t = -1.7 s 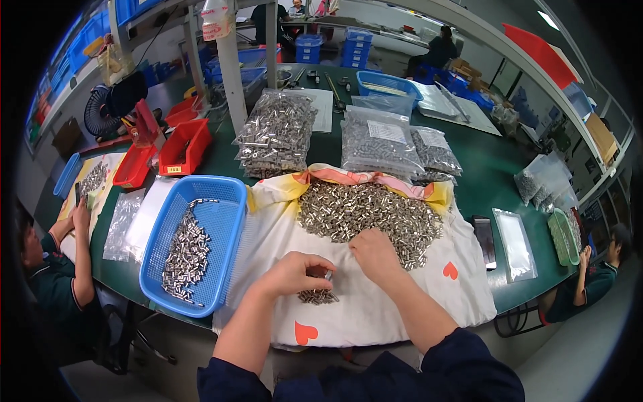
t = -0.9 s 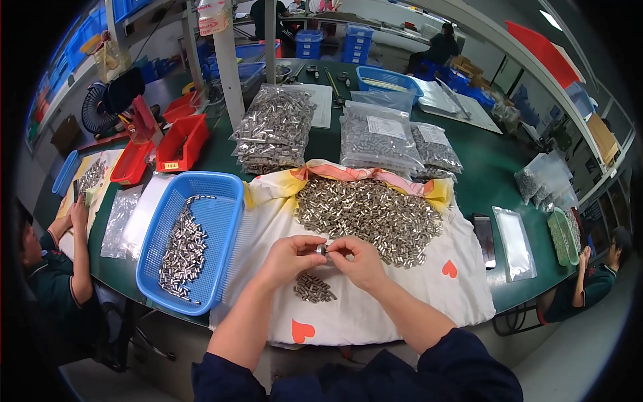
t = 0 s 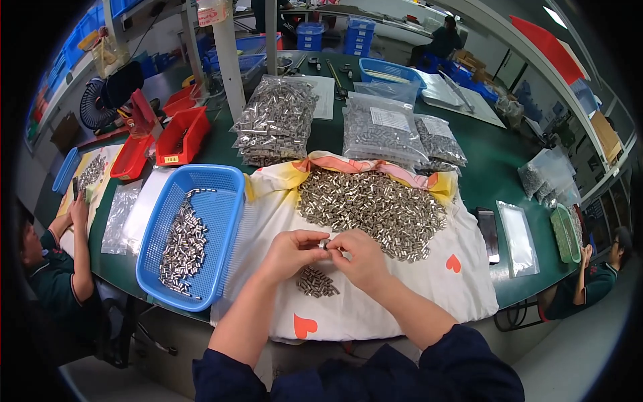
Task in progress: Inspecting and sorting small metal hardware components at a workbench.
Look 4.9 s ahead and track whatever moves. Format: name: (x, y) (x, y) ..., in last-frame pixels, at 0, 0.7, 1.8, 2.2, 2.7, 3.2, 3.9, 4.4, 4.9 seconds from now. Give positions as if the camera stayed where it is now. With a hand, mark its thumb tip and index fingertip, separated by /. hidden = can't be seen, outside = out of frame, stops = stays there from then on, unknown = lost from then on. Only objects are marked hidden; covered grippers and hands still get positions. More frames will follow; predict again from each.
round metal ring gauge: (323, 244) (327, 262) (324, 247) (327, 255) (332, 261) (328, 256) (323, 247) (326, 257) (329, 262)
left hand: (326, 253)/(327, 237) (327, 273)/(331, 257) (327, 256)/(329, 239) (330, 265)/(332, 247) (333, 274)/(337, 255) (330, 268)/(334, 250) (325, 256)/(327, 238) (327, 267)/(332, 250) (329, 273)/(335, 255)
right hand: (333, 251)/(334, 247) (355, 230)/(356, 227) (335, 252)/(335, 248) (340, 249)/(342, 244) (339, 236)/(338, 233) (340, 241)/(340, 239) (332, 252)/(332, 247) (346, 240)/(348, 234) (342, 235)/(342, 234)

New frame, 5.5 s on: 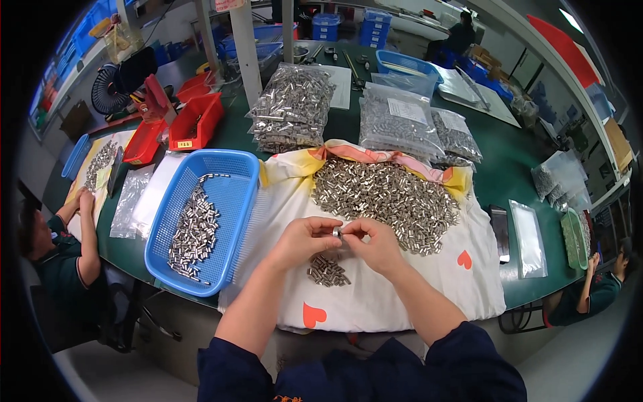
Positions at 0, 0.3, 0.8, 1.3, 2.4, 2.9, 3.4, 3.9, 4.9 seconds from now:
round metal ring gauge: (337, 232) (339, 234) (336, 243) (343, 255) (336, 232) (336, 234) (336, 245) (341, 248) (335, 240)
left hand: (338, 241)/(341, 224) (340, 243)/(342, 226) (338, 252)/(343, 235) (341, 268)/(347, 251) (335, 240)/(338, 222) (336, 242)/(339, 226) (334, 255)/(340, 239) (340, 259)/(346, 243) (335, 249)/(338, 233)
right hand: (347, 237)/(347, 231) (348, 239)/(348, 234) (345, 245)/(346, 239) (354, 226)/(355, 221) (345, 236)/(345, 232) (346, 241)/(347, 238) (356, 231)/(356, 224) (364, 225)/(363, 226) (346, 245)/(347, 239)

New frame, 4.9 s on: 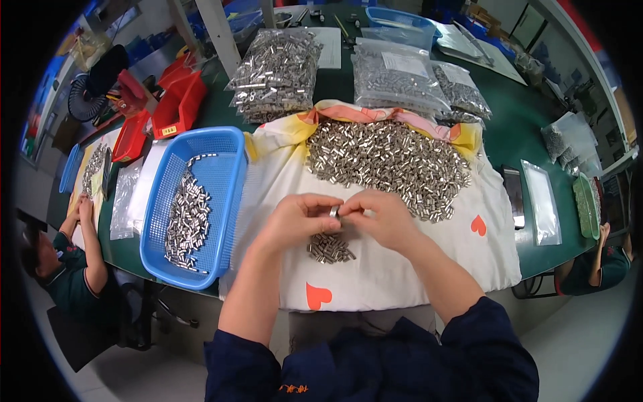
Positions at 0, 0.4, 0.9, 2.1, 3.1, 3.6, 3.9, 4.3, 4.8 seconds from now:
round metal ring gauge: (335, 212) (341, 235) (345, 228) (338, 203) (315, 191) (333, 202) (332, 212) (323, 222) (368, 237)
left hand: (336, 222)/(338, 204) (341, 246)/(346, 227) (345, 241)/(350, 221) (338, 214)/(341, 194) (318, 199)/(320, 183) (336, 209)/(334, 195) (335, 219)/(333, 205) (327, 227)/(326, 213) (364, 248)/(368, 231)
right hand: (347, 217)/(347, 211) (348, 195)/(347, 190) (361, 197)/(357, 193) (349, 206)/(348, 202) (338, 226)/(328, 207) (343, 239)/(338, 234) (343, 248)/(331, 236) (355, 246)/(342, 234) (356, 167)/(351, 154)

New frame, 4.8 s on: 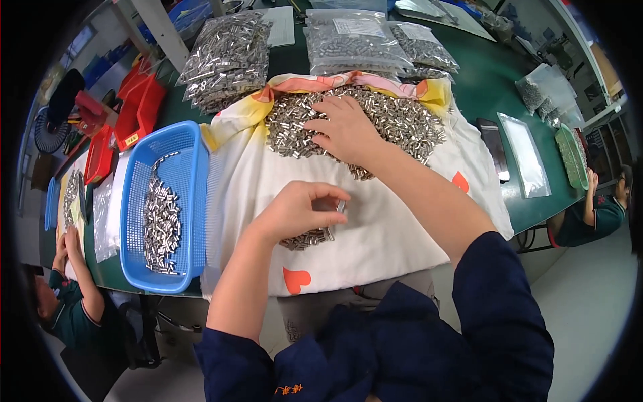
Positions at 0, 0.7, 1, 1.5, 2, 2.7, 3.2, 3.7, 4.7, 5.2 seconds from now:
round metal ring gauge: (342, 207) (308, 184) (306, 172) (307, 179) (313, 213) (309, 183) (310, 179) (315, 198) (317, 195) (311, 179)
small metal sleeve: hidden (319, 151) (311, 174) hidden hidden hidden hidden hidden hidden hidden
left hand: (339, 219)/(341, 200) (310, 196)/(312, 174) (308, 182)/(308, 161) (309, 189)/(310, 170) (311, 225)/(319, 203) (312, 198)/(314, 177) (314, 192)/(312, 172) (313, 213)/(317, 190) (313, 210)/(318, 188) (313, 191)/(312, 170)
right hand: (320, 136)/(312, 124) (326, 156)/(323, 152) (316, 174)/(314, 169) (316, 183)/(317, 177) (340, 158)/(339, 151) (332, 170)/(331, 164) (321, 184)/(320, 180) (337, 166)/(336, 155) (339, 164)/(337, 160) (324, 181)/(319, 175)

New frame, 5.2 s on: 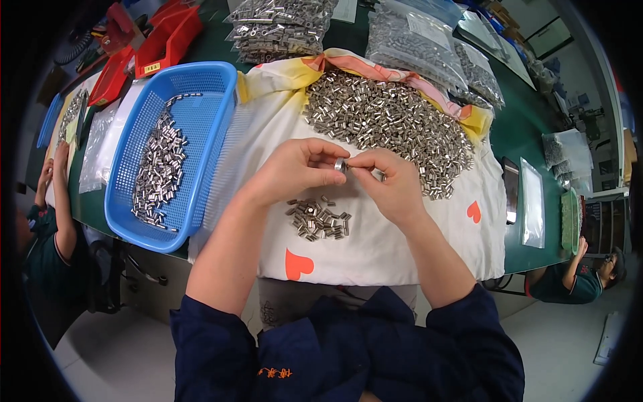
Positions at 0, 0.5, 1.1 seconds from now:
round metal ring gauge: (341, 166) (340, 164) (340, 188)
left hand: (340, 179)/(344, 157) (343, 178)/(343, 158) (341, 206)/(346, 185)
right hand: (354, 172)/(352, 164) (354, 173)/(354, 165) (366, 158)/(366, 154)

